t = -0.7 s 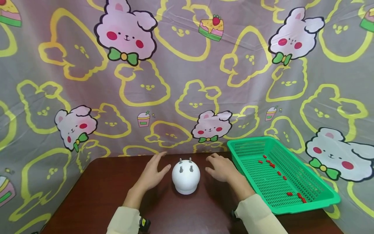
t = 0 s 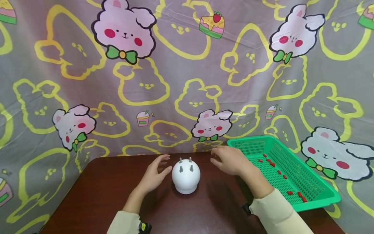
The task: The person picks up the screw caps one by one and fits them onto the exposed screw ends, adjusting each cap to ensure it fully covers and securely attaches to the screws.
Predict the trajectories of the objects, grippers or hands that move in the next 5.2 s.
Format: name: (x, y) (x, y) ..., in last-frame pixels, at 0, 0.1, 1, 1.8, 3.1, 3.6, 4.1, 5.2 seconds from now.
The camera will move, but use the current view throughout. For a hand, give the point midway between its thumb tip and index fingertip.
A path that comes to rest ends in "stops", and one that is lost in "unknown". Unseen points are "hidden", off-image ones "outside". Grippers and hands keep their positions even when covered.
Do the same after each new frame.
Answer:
small red screw cap: (279, 172) (279, 172) (279, 172) (279, 172) hidden hidden (269, 158) (263, 155)
left hand: (170, 162) (171, 163) (179, 169) (184, 168) stops
right hand: (212, 160) (216, 159) (241, 144) (258, 146) unknown

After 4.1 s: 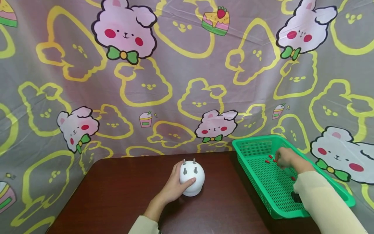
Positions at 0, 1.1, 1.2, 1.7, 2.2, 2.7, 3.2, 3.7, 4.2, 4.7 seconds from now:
small red screw cap: (277, 161) (270, 157) (269, 157) (262, 154) (257, 151) (254, 149) (245, 147) (235, 145) (226, 144) (218, 145)
right hand: (281, 164) (270, 161) (269, 159) (261, 155) (255, 152) (253, 151) (245, 149) (235, 148) (225, 148) (216, 149)

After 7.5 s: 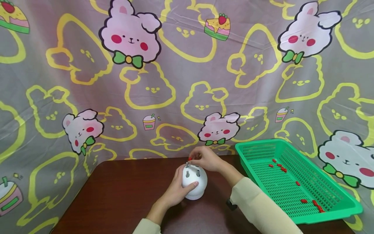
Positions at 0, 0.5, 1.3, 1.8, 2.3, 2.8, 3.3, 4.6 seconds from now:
right hand: (188, 163) (187, 163) (186, 165) (186, 166) (186, 166) (187, 166) (188, 164) (199, 164)

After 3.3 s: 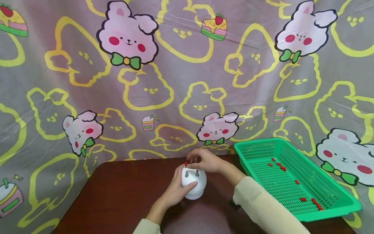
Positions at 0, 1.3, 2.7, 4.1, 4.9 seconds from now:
right hand: (187, 164) (198, 163) (212, 159) (234, 154) (249, 155)

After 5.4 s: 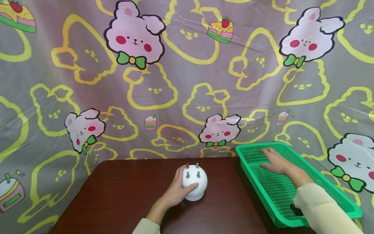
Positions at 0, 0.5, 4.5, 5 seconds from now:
right hand: (259, 159) (268, 163) unknown

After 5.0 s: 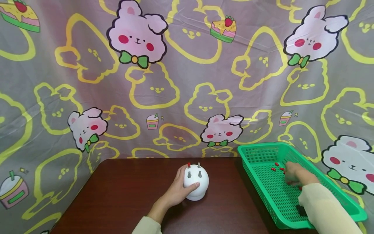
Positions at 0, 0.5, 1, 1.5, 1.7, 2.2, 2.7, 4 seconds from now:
small red screw cap: (285, 173) (285, 173) (279, 171) (275, 168) (274, 167) (272, 165) (266, 161) (255, 156)

